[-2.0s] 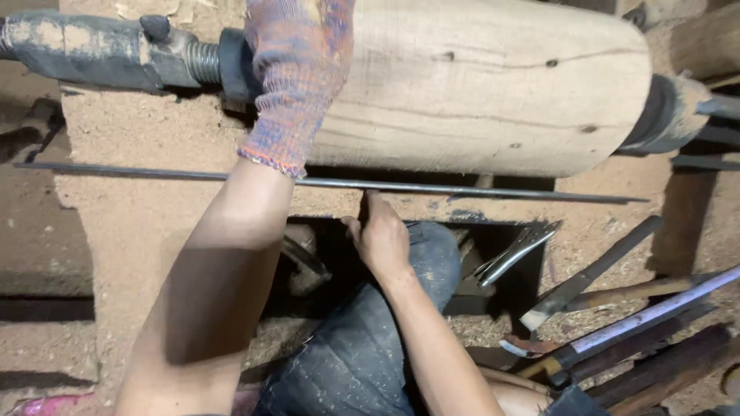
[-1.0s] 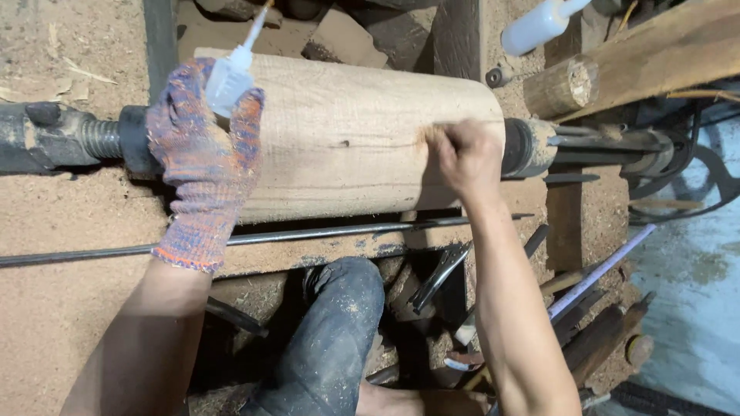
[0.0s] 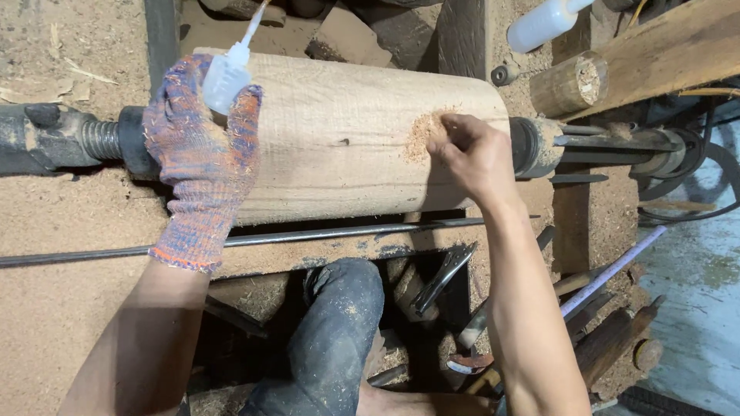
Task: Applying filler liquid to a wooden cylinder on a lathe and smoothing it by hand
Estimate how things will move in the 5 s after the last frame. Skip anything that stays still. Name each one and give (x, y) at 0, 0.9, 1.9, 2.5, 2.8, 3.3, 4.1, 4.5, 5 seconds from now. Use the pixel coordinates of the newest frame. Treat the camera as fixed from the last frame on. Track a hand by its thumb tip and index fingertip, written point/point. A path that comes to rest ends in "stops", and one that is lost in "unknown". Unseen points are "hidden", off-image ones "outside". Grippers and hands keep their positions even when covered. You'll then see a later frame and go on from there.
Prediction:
small plastic glue bottle with long nozzle: (225, 79) (227, 79) (228, 81) (234, 81) (236, 79) (236, 80) (238, 87) stops
left hand: (250, 90)/(206, 63) (252, 90)/(210, 63) (253, 91)/(209, 62) (263, 86)/(226, 69) (261, 86)/(229, 67) (262, 87)/(217, 60) (263, 96)/(217, 71) (264, 100)/(212, 70) (265, 97)/(223, 72)
right hand: (429, 146)/(443, 118) (432, 138)/(434, 137) (406, 219)/(447, 157) (395, 205)/(428, 143) (400, 196)/(428, 134) (403, 192)/(439, 139) (422, 164)/(438, 108) (435, 135)/(425, 105) (425, 193)/(435, 158)

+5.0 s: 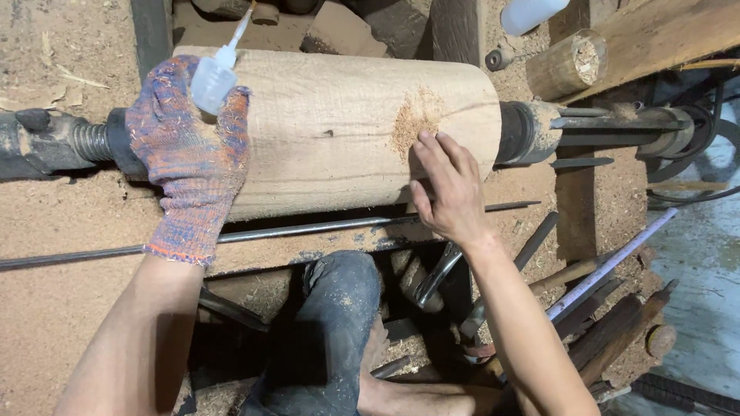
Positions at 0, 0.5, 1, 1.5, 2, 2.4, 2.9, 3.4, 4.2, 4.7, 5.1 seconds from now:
left hand: (239, 91)/(193, 68) (237, 91)/(189, 68) (237, 89)/(190, 65) (238, 91)/(188, 68) (235, 87)/(189, 65) (234, 88)/(187, 69) (241, 87)/(203, 70) (241, 84)/(205, 73) (238, 87)/(204, 75) (243, 84)/(206, 71) (241, 75)/(200, 60)
right hand: (412, 181)/(420, 145) (421, 159)/(412, 103) (411, 162)/(432, 118) (419, 166)/(435, 126) (420, 149)/(425, 105) (367, 161)/(385, 109) (374, 204)/(405, 161) (385, 190)/(413, 144) (403, 182)/(451, 130) (387, 182)/(423, 120) (425, 152)/(462, 97)

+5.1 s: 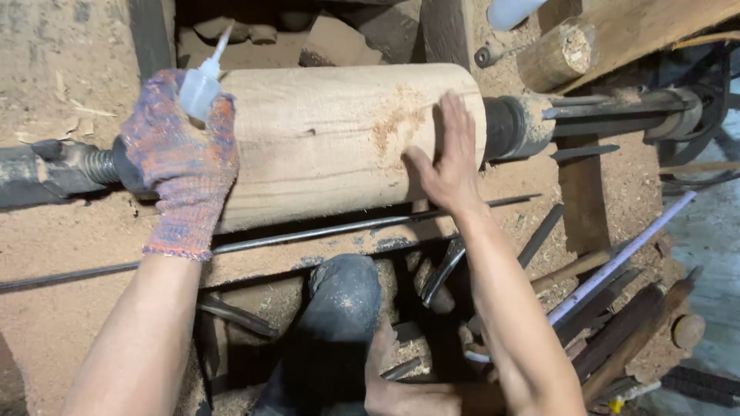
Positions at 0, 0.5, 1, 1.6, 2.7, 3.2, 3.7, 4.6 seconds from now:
small plastic glue bottle with long nozzle: (199, 91) (227, 112) (340, 136) (354, 131) (357, 129) (215, 89) (229, 95) (231, 89)
left hand: (223, 95)/(187, 85) (251, 122)/(220, 97) (358, 146)/(344, 118) (376, 140)/(356, 120) (378, 136)/(358, 115) (242, 110)/(207, 63) (255, 99)/(217, 64) (256, 103)/(208, 70)
right hand: (406, 153)/(438, 97) (407, 160)/(422, 116) (469, 90)/(464, 79) (477, 91)/(474, 82) (477, 91)/(474, 82) (478, 89)/(473, 81) (493, 227)/(489, 228) (428, 225)/(429, 227)

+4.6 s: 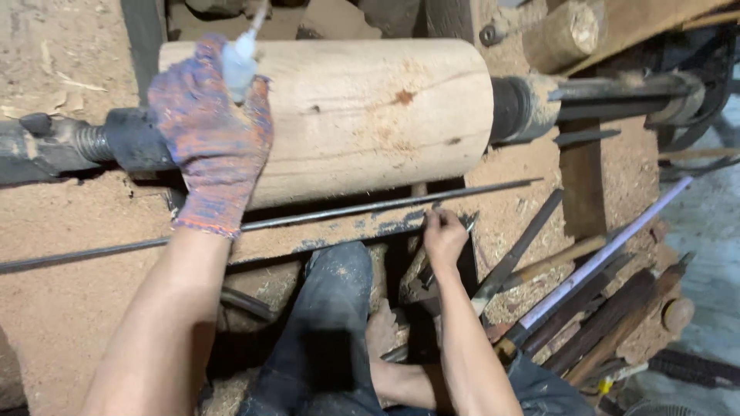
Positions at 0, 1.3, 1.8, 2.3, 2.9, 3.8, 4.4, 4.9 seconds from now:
flat steel chisel with dark handle: (510, 261) (510, 261) (510, 261) (517, 263) (507, 238) (484, 192) (447, 180) (446, 168)
left hand: (264, 81)/(215, 44) (266, 94)/(214, 50) (237, 64)/(261, 82) (243, 93)/(211, 97) (272, 83)/(231, 46) (270, 87)/(230, 48) (270, 87)/(230, 46) (272, 81)/(231, 43)
right hand: (432, 212)/(433, 214) (437, 97)/(429, 90) (561, 292)/(554, 273) (515, 230)/(532, 245) (503, 222)/(532, 233) (463, 205)/(488, 174) (436, 184)/(451, 150) (435, 163)/(454, 129)

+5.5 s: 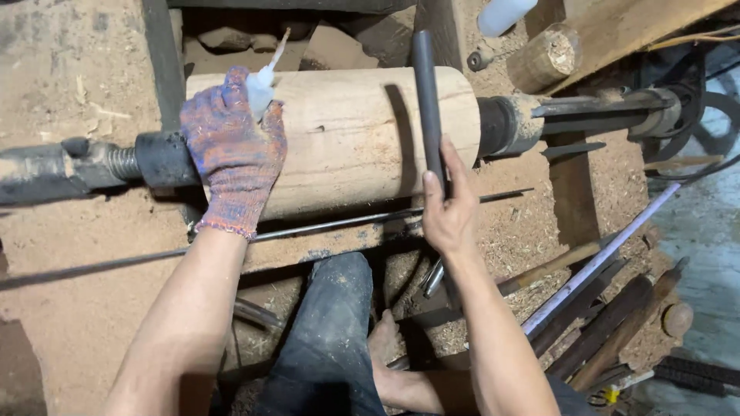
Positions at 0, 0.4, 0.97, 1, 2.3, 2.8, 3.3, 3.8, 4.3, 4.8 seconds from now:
small plastic glue bottle with long nozzle: (259, 90) (259, 98) (259, 98) (260, 97) (255, 126) (223, 101) (237, 100) stops
flat steel chisel with dark handle: (436, 171) (434, 178) (511, 213) (519, 221) (469, 250) stops
left hand: (276, 107)/(243, 73) (279, 113)/(242, 79) (282, 116)/(243, 77) (283, 117)/(245, 78) (276, 136)/(259, 104) (251, 101)/(204, 79) (264, 105)/(214, 79) (261, 103)/(215, 76) (262, 97)/(217, 71) (264, 99)/(221, 71)
right hand: (425, 172)/(439, 140) (425, 175)/(432, 144) (512, 214)/(528, 195) (516, 219)/(533, 205) (460, 241)/(469, 232) (301, 251)/(334, 237) (325, 215)/(328, 211) (328, 126)/(337, 137) (328, 123)/(337, 138) (352, 136)/(352, 94)

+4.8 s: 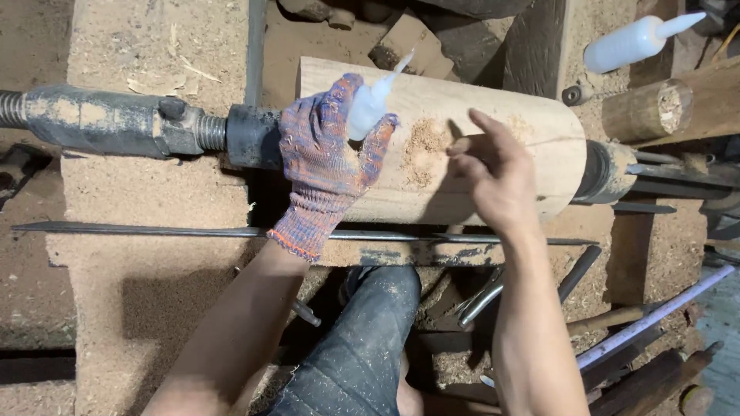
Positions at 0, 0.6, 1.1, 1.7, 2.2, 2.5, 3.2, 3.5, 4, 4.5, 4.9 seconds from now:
small plastic glue bottle with long nozzle: (367, 109) (365, 112) (362, 112) (365, 110) (366, 116) (369, 113) (367, 114) (367, 113) (361, 115) (379, 177) (376, 168)
left hand: (390, 114)/(355, 75) (394, 117)/(362, 79) (396, 118)/(366, 78) (403, 122)/(376, 82) (413, 126)/(390, 86) (418, 126)/(396, 87) (420, 130)/(400, 91) (424, 132)/(405, 93) (419, 142)/(402, 103) (397, 197)/(386, 154) (397, 189)/(384, 148)
right hand: (452, 162)/(465, 117) (429, 143)/(430, 146) (429, 142)/(432, 151) (400, 175)/(428, 137) (408, 221)/(439, 184) (364, 219)/(415, 169) (409, 178)/(455, 123) (374, 207)/(412, 141) (347, 242)/(380, 165) (444, 329)/(453, 310) (437, 326)/(442, 308)

